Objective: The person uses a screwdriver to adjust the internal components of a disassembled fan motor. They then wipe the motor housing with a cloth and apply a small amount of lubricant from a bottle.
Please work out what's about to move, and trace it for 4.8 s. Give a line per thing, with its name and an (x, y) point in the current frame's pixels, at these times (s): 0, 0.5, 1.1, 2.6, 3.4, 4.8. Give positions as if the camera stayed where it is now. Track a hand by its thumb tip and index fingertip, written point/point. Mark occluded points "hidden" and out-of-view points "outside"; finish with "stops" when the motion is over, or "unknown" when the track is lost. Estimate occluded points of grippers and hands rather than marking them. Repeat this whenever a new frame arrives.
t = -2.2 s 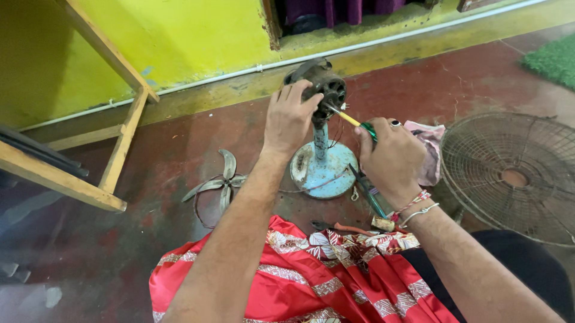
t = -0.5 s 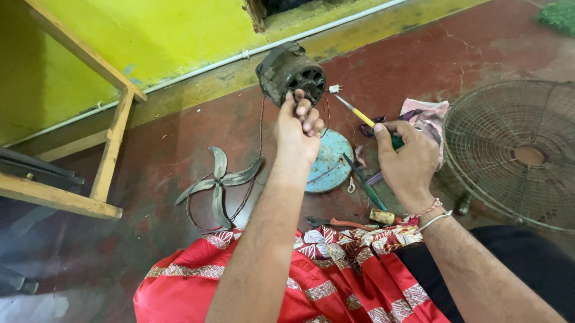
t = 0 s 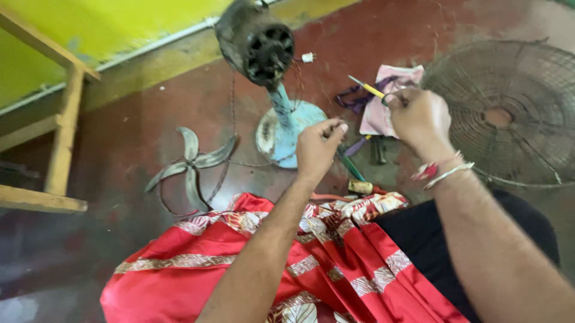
green and yellow screwdriver: (377, 93) (400, 160) (405, 177) (397, 181) stops
flat metal file with teal handle: (350, 167) (350, 167) (350, 167) (313, 69) (269, 78) (276, 89)
dark fan motor with blue stand: (255, 42) (255, 42) (255, 42) (244, 51) (264, 42) (264, 49)
left hand: (344, 126)/(341, 123) (376, 172)/(371, 167) (368, 169)/(365, 162) (269, 86)/(214, 32) (239, 27)/(241, 15) (224, 31)/(241, 18)
right hand: (388, 98)/(396, 97) (409, 159)/(413, 155) (407, 174)/(410, 175) (322, 77)/(323, 80) (266, 89)/(256, 103) (276, 103)/(270, 120)

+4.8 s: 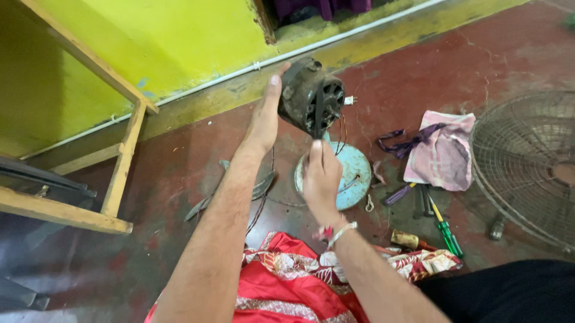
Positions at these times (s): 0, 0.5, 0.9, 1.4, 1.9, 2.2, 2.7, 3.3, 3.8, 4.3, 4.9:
flat metal file with teal handle: (318, 133) (324, 134) (376, 116) (350, 84) (339, 79) (367, 92) (342, 101) (369, 107) (378, 89) (396, 92) (390, 106)
dark fan motor with blue stand: (311, 97) (310, 93) (316, 94) (323, 93) (324, 94) (323, 96) (322, 97) (324, 97) (324, 102) (319, 97) (323, 101)
left hand: (272, 79)/(287, 65) (276, 77)/(289, 62) (280, 79)/(291, 63) (281, 81)/(291, 65) (277, 77)/(294, 62) (272, 77)/(298, 66) (276, 79)/(298, 66) (281, 78)/(301, 63) (290, 83)/(301, 67) (306, 61)/(303, 64) (315, 63)/(312, 67)
right hand: (317, 147)/(309, 163) (325, 143)/(318, 153) (348, 107)/(356, 114) (329, 104)/(333, 85) (327, 97)/(340, 74) (347, 106)/(370, 102) (345, 93)/(358, 104) (347, 112)/(366, 119) (380, 96)/(381, 111) (396, 99)/(386, 109) (370, 107)/(356, 95)

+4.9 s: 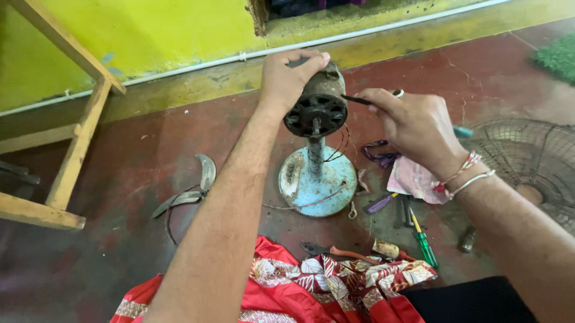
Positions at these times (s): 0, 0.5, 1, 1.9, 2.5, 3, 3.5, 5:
flat metal file with teal handle: (395, 111) (414, 74) (421, 67) (420, 54) (428, 67) (425, 83) (423, 87) (424, 94)
right hand: (378, 109)/(366, 96) (359, 87)/(339, 79) (365, 97)/(348, 99) (363, 95)/(352, 94) (369, 99)/(359, 94) (369, 107)/(356, 101) (362, 106)/(348, 104) (364, 111)/(356, 107)

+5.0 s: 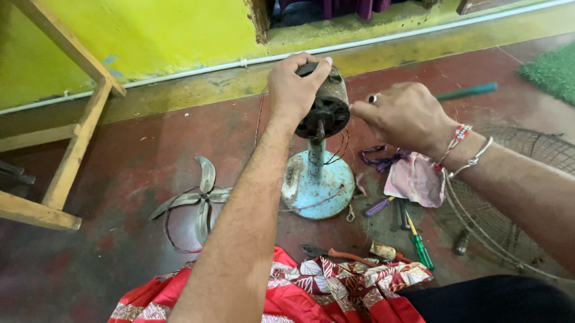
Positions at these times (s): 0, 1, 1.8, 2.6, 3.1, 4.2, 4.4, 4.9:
flat metal file with teal handle: (427, 99) (394, 136) (386, 136) (401, 134) (383, 140) (393, 145) (395, 146) (399, 149)
right hand: (368, 115)/(360, 111) (357, 113)/(360, 116) (354, 116)/(358, 116) (357, 117)/(354, 118) (346, 120)/(350, 120) (344, 110)/(349, 112) stops

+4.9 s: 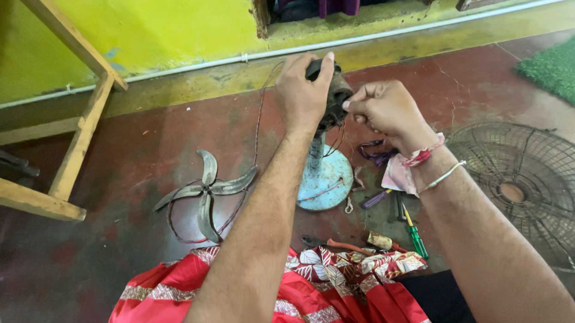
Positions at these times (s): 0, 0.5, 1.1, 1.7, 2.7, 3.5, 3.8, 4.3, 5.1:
flat metal file with teal handle: (395, 142) (420, 137) (382, 138) (367, 157) (378, 153) (347, 135) (334, 131) (333, 171) (353, 141)
right hand: (345, 105)/(351, 109) (356, 97)/(355, 97) (347, 107)/(352, 112) (349, 109)/(354, 113) (349, 110)/(354, 116) (349, 135)/(353, 127) (336, 125)/(330, 134) (336, 121)/(327, 132) (347, 122)/(353, 115)

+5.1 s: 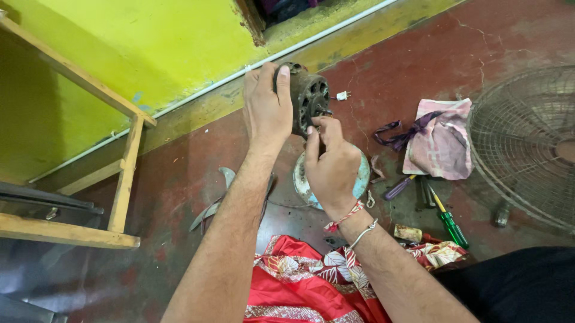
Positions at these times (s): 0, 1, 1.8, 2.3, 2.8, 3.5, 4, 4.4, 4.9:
flat metal file with teal handle: (321, 146) (315, 151) (343, 154) (314, 132) (304, 127) (308, 122) (304, 126) (300, 113) (303, 114)
dark fan motor with blue stand: (304, 99) (303, 97) (305, 103) (301, 97) (302, 97) (300, 95) (295, 102) (288, 98) (287, 99)
left hand: (285, 69)/(281, 72) (285, 69)/(282, 71) (287, 73)/(282, 74) (286, 68)/(280, 67) (283, 69)/(278, 64) (282, 67)/(277, 61) (278, 72)/(274, 67) stops
right hand: (310, 128)/(315, 120) (305, 135)/(307, 130) (331, 156)/(326, 155) (316, 144)/(299, 145) (305, 133)/(290, 151) (308, 129)/(297, 151) (304, 128)/(291, 153) (303, 119)/(295, 148) (309, 122)/(297, 148)

